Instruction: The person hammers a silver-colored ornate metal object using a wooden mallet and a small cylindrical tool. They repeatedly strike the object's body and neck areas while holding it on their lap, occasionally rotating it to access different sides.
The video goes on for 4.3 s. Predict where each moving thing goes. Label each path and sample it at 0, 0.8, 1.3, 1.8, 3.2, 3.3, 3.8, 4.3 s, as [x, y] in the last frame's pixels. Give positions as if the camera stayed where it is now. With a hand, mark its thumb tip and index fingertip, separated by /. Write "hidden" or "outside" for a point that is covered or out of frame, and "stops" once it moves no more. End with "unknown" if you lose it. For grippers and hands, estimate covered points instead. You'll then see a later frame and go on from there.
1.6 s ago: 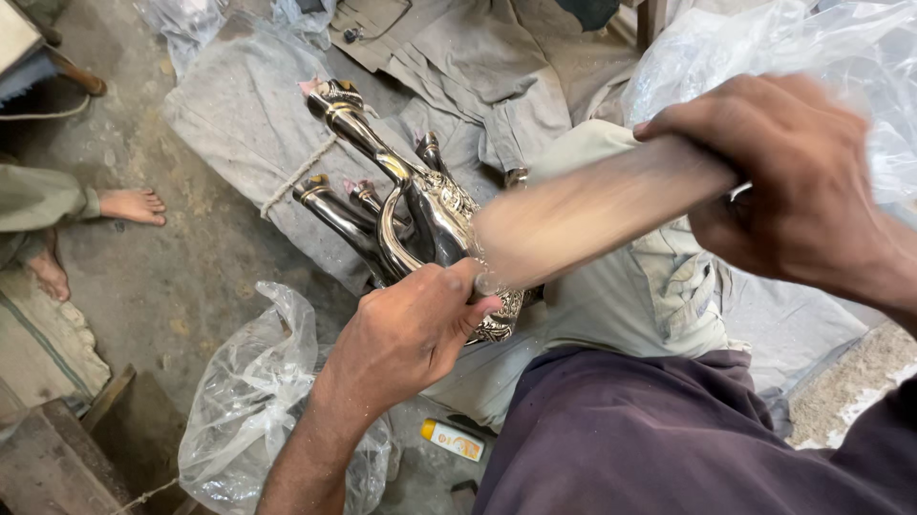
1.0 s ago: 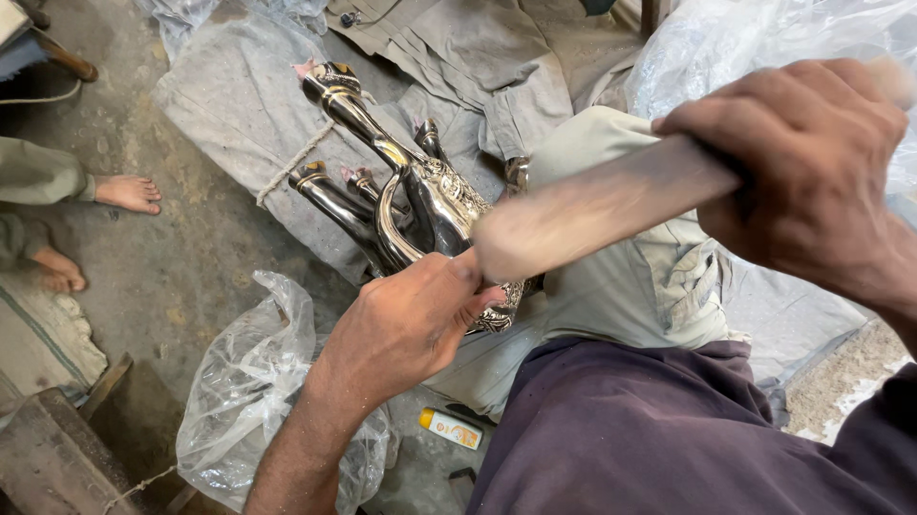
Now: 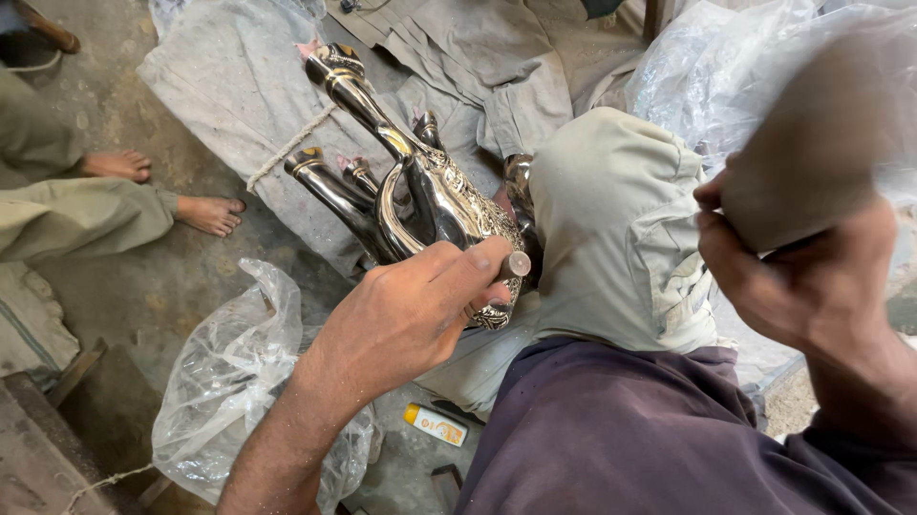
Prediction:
wooden mallet: [810, 143] [719, 163] [648, 111] [632, 182] [738, 158] [729, 142] [602, 167] [622, 124]
small cylindrical punch: [514, 266] [451, 249] [460, 241] [498, 239] [452, 261] [455, 264] [445, 278] [456, 260]
left hand: [487, 299]/[503, 250] [482, 266]/[455, 241] [482, 264]/[460, 238] [502, 271]/[484, 232] [481, 285]/[458, 237] [483, 286]/[457, 246] [475, 276]/[456, 246] [481, 278]/[457, 240]
right hand: [700, 225]/[715, 186] [719, 190]/[740, 140] [705, 146]/[699, 73] [725, 196]/[704, 145] [724, 199]/[757, 147] [732, 177]/[764, 125] [701, 143]/[651, 82] [692, 132]/[671, 62]

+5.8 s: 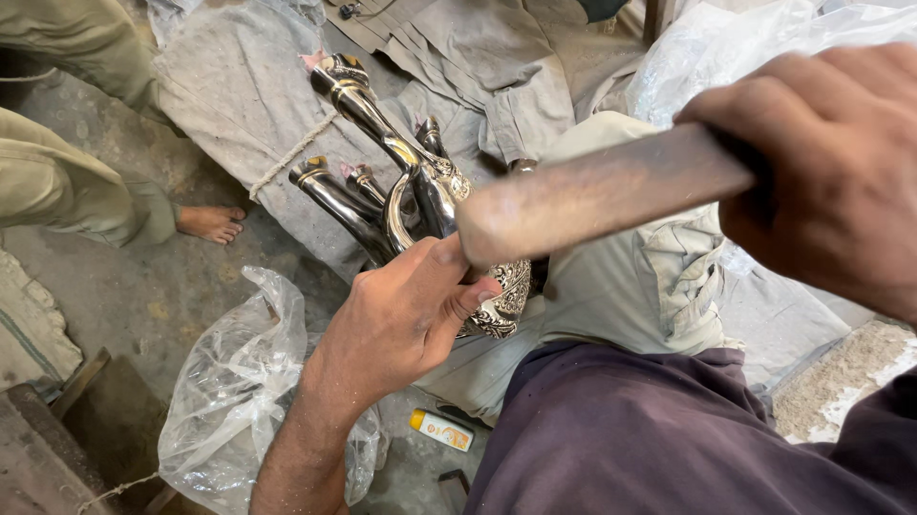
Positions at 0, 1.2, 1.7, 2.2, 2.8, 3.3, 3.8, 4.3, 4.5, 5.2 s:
wooden mallet: [623, 189] [623, 140] [592, 158] [590, 134] [541, 22] [555, 158] [520, 155] [508, 127] [512, 138] [554, 181]
small cylindrical punch: [470, 273] [433, 270] [454, 253] [409, 299] [407, 290] [417, 298] [419, 287] [418, 286] [419, 286] [376, 294]
left hand: [494, 290]/[480, 236] [468, 282]/[433, 251] [477, 271]/[445, 255] [454, 296]/[415, 276] [447, 295]/[414, 268] [455, 295]/[424, 260] [457, 298]/[426, 259] [454, 297]/[424, 257] [451, 301]/[430, 262] [424, 298]/[400, 259]
right hand: [709, 172]/[701, 131] [730, 118]/[711, 61] [711, 130]/[659, 80] [737, 99]/[650, 37] [685, 106]/[655, 21] [674, 102]/[595, 32] [668, 104]/[573, 29] [648, 125]/[564, 48] [671, 99]/[574, 31] [688, 110]/[603, 63]

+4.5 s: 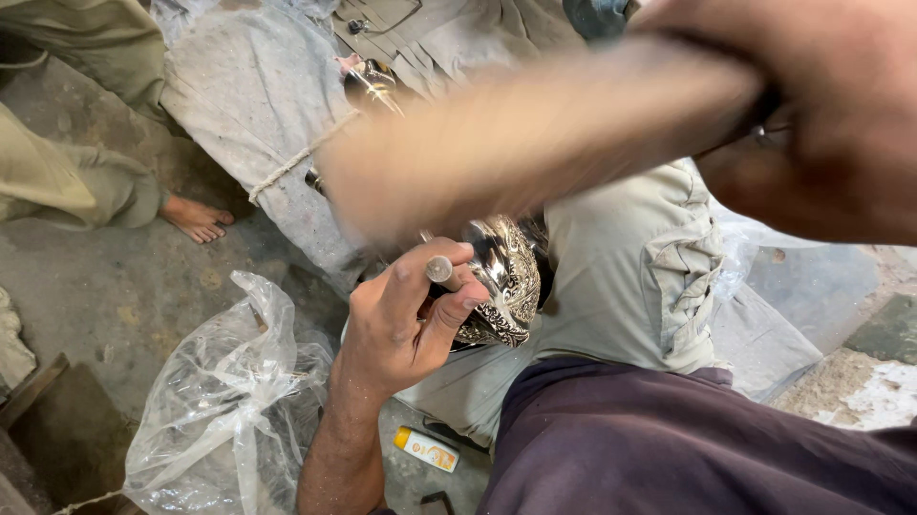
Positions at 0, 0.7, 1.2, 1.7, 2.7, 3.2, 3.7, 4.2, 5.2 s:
wooden mallet: [559, 136] [593, 180] [470, 68] [436, 167] [645, 108] outside [428, 10] outside outside
small cylindrical punch: [447, 275] [404, 279] [392, 296] [371, 275] [327, 231] [393, 149] [397, 158] [410, 158] [378, 229]
left hand: [477, 292]/[461, 251] [452, 286]/[430, 246] [433, 291]/[404, 281] [452, 278]/[441, 276] [394, 227]/[348, 212] [441, 183]/[396, 151] [444, 199]/[398, 180] [454, 200]/[406, 185] [437, 233]/[396, 236]
right hand: [710, 113]/[636, 41] [724, 124]/[659, 73] [617, 107]/[525, 51] [616, 93]/[526, 48] [654, 207]/[648, 161] [617, 77]/outside [524, 19]/outside [540, 33]/outside [586, 38]/outside

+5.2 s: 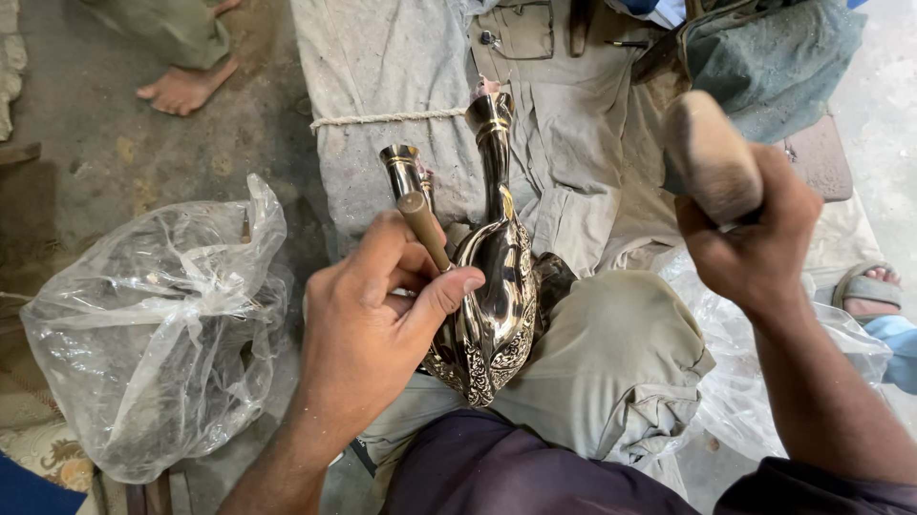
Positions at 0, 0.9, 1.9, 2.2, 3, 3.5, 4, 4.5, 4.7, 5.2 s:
wooden mallet: [714, 160] [442, 209] [632, 77] [643, 89] [600, 135] [380, 215] [462, 354] [567, 188] [627, 108] [642, 161]
small cylindrical punch: [427, 232] [400, 293] [472, 227] [486, 224] [417, 259] [397, 286] [426, 277] [457, 267] [478, 250] [489, 238]
left hand: [474, 270]/[437, 247] [454, 290]/[422, 301] [493, 279]/[466, 242] [496, 283]/[469, 244] [458, 287]/[430, 264] [449, 296]/[417, 292] [457, 324]/[428, 311] [484, 296]/[449, 262] [494, 297]/[468, 250] [497, 294]/[471, 243]
right hand: [683, 189]/[709, 161] [551, 144]/[528, 95] [713, 166]/[704, 98] [701, 194]/[693, 125] [725, 176]/[710, 91] [578, 186]/[531, 134] [549, 272]/[500, 229] [697, 168]/[668, 119] [719, 188]/[701, 115] [729, 187]/[711, 111]

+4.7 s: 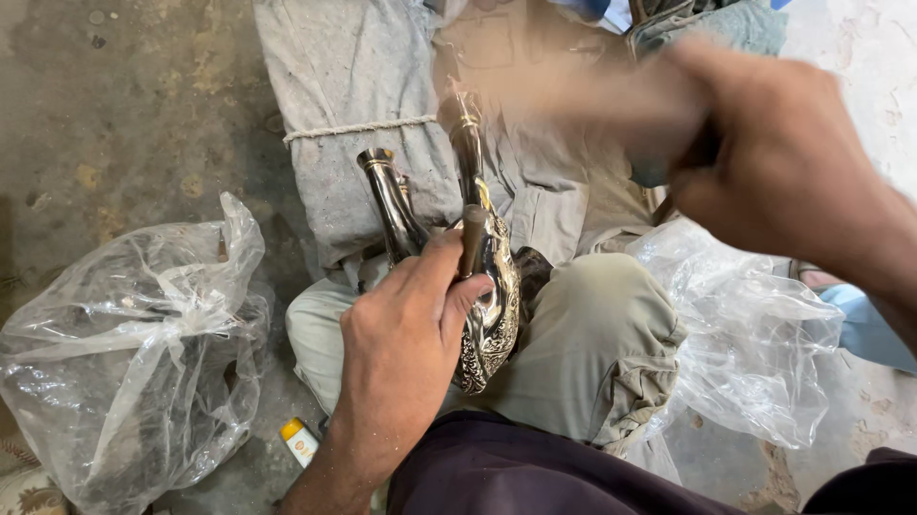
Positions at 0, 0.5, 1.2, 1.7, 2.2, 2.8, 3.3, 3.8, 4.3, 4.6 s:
wooden mallet: [595, 97] [613, 145] [617, 132] [524, 161] [356, 208] [416, 306] [526, 212] [634, 108] [625, 153] [615, 147]
small cylindrical punch: [470, 239] [479, 227] [435, 250] [435, 261] [391, 288] hidden hidden [474, 253] [453, 270] [500, 252]
left hand: [489, 283]/[460, 240] [491, 281]/[461, 234] [471, 278]/[437, 241] [469, 280]/[437, 259] [443, 291]/[412, 296] [445, 322]/[420, 299] [470, 296]/[434, 291] [487, 294]/[464, 250] [481, 299]/[451, 256] [506, 300]/[494, 240]
right hand: [684, 163]/[661, 97] [693, 162]/[669, 93] [725, 146]/[710, 73] [637, 155]/[591, 74] [545, 170]/[530, 136] [612, 230]/[541, 143] [663, 187]/[643, 124] [665, 189]/[673, 135] [654, 167]/[667, 102] [638, 184]/[635, 149]

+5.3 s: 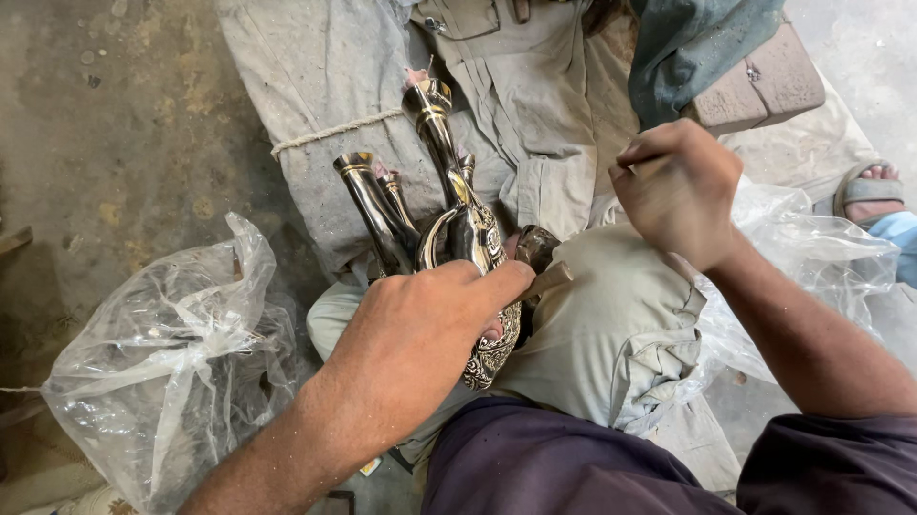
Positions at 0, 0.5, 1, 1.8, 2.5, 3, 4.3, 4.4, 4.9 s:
wooden mallet: [662, 200] [609, 175] [517, 199] [578, 174] [568, 145] outside [486, 164] [440, 224] [418, 111]
small cylindrical punch: [545, 282] [436, 308] [455, 300] [324, 307] [393, 233] [380, 220] [393, 233] [392, 240] [389, 267]
left hand: [490, 311]/[514, 289] [480, 316]/[447, 303] [477, 315]/[454, 280] [377, 314]/[349, 291] [432, 249]/[404, 216] [420, 238]/[397, 222] [415, 249]/[402, 230] [396, 257]/[384, 236] [432, 269]/[402, 240]
right hand: [614, 164]/[632, 151] [630, 188]/[636, 147] [632, 169]/[598, 128] [606, 211]/[613, 168] [606, 210]/[610, 147] [618, 94]/[554, 30] [596, 172]/[546, 119] [591, 198]/[547, 117] [563, 173]/[572, 111]

